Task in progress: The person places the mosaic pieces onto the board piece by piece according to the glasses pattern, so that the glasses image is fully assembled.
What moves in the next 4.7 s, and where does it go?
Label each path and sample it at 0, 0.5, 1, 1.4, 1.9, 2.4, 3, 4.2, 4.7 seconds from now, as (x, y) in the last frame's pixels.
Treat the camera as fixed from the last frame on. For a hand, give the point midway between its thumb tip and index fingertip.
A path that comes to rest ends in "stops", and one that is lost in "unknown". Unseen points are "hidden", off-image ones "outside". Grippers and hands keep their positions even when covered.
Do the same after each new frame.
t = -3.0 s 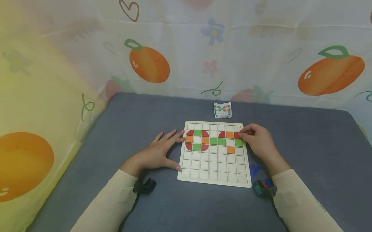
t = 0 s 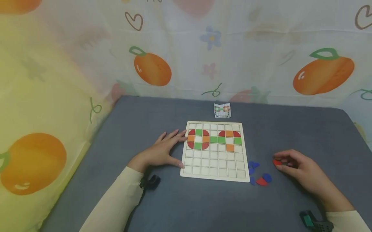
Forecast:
red quarter-circle mosaic piece: (277, 162) (276, 162) (280, 159) (284, 162) (272, 159) (236, 148) (222, 147) stops
right hand: (270, 160) (271, 160) (271, 159) (278, 164) (267, 159) (233, 148) (219, 145) stops

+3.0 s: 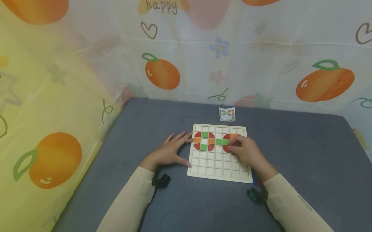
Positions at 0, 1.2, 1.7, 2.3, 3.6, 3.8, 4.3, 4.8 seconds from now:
red quarter-circle mosaic piece: (261, 184) (261, 184) (261, 184) (261, 184) (262, 181) (262, 180) (263, 170) (261, 165)
right hand: (224, 147) (223, 149) (222, 147) (245, 139) (257, 180) (257, 179) (257, 168) (256, 161)

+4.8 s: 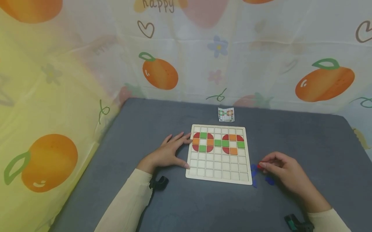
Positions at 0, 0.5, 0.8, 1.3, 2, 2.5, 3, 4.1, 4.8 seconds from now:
red quarter-circle mosaic piece: (261, 166) (247, 155) (242, 151) stops
blue semicircle mosaic piece: (253, 167) (253, 167) (253, 167) (253, 167) (253, 167) (255, 164) (256, 162) (261, 157) (260, 158)
right hand: (256, 162) (243, 153) (238, 149) (237, 147) (249, 148) (246, 163) (249, 162) (258, 159) (257, 158)

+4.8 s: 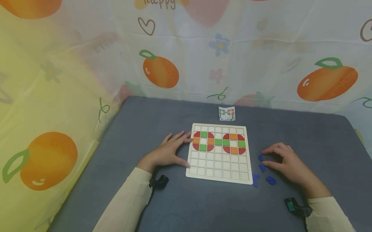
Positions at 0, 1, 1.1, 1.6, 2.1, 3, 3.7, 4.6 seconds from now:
blue semicircle mosaic piece: (261, 157) (260, 156) (260, 156) (260, 153) (243, 153) (200, 155) (196, 154) (197, 155)
right hand: (258, 158) (256, 158) (256, 157) (255, 154) (239, 155) (198, 156) (191, 154) (192, 155)

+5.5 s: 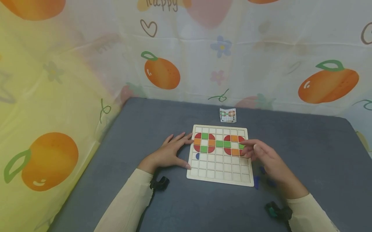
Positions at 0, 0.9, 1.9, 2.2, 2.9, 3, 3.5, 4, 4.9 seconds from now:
blue semicircle mosaic piece: (263, 170) (263, 170) (264, 162) (263, 162) (261, 163) (261, 163) (260, 162) (260, 162) (252, 160)
right hand: (242, 146) (259, 159) (262, 160) (261, 163) (261, 163) (260, 164) (257, 163) (256, 163) (248, 162)

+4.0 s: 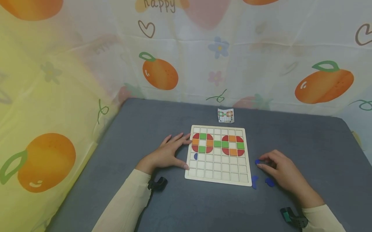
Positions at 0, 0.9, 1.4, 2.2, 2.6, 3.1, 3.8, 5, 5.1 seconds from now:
blue semicircle mosaic piece: (258, 162) (249, 160) (224, 163) (195, 164) stops
right hand: (254, 163) (246, 162) (221, 166) (193, 164) (192, 164) (190, 165) (190, 164) (240, 146) (246, 147)

